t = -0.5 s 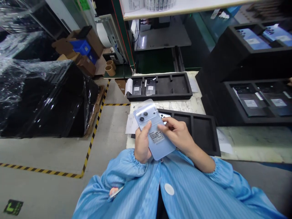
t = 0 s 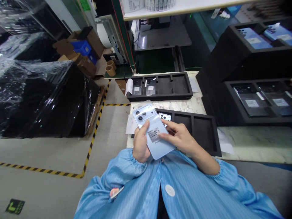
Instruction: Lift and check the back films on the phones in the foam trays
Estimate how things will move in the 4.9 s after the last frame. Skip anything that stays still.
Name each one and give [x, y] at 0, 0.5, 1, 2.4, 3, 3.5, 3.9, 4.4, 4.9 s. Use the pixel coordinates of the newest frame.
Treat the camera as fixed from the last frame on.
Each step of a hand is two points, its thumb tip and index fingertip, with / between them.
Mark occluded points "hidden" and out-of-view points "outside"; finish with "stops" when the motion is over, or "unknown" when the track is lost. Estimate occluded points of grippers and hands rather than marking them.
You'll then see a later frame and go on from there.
light blue phone: [153, 131] [155, 130] [145, 120] [135, 87] [139, 81] [140, 84] stops
black foam tray: [187, 131] [187, 131] [187, 131] [167, 88] [162, 80] stops
light blue phone: [165, 120] [165, 120] [165, 120] [153, 88] [153, 79] [153, 83] stops
dark grey phone: hidden hidden hidden [200, 134] [200, 134] [200, 134] [197, 133] [217, 137] [227, 132]
thin flat pry tool: hidden hidden hidden hidden hidden hidden hidden [240, 147] [243, 187]
left hand: [149, 121]/[152, 119] [155, 126]/[155, 120] [147, 121]/[144, 114] unknown
right hand: [160, 132]/[156, 121] [165, 119]/[167, 129] [184, 123]/[183, 125] [205, 93]/[207, 96] [193, 82]/[196, 82] [201, 142]/[206, 143] [193, 141]/[204, 138] [225, 144]/[213, 142] [230, 169]/[228, 161]

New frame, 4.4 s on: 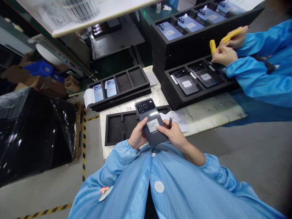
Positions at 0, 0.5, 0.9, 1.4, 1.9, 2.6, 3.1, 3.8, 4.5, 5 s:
dark grey phone: [151, 122] [142, 118] [145, 122] [156, 132] [158, 133] [157, 133] [148, 126] [148, 127] [148, 128] [146, 127]
thin flat pry tool: [170, 123] [152, 159] [158, 144] [158, 91] [156, 89] [153, 87] [165, 123] [160, 126] [159, 128] [158, 124]
left hand: [146, 118]/[155, 117] [127, 110]/[154, 109] [130, 112]/[154, 113] [139, 116]/[169, 124] [141, 116]/[171, 126] [156, 125]/[165, 128] [147, 118]/[151, 121] [148, 121]/[150, 122] [148, 122]/[150, 122] [144, 119]/[147, 119]
right hand: [157, 126]/[156, 126] [145, 148]/[146, 141] [152, 130]/[151, 132] [148, 99]/[151, 102] [148, 100]/[151, 101] [150, 88]/[151, 94] [165, 125]/[167, 130] [161, 127]/[168, 135] [160, 130]/[167, 136] [163, 128]/[158, 124]

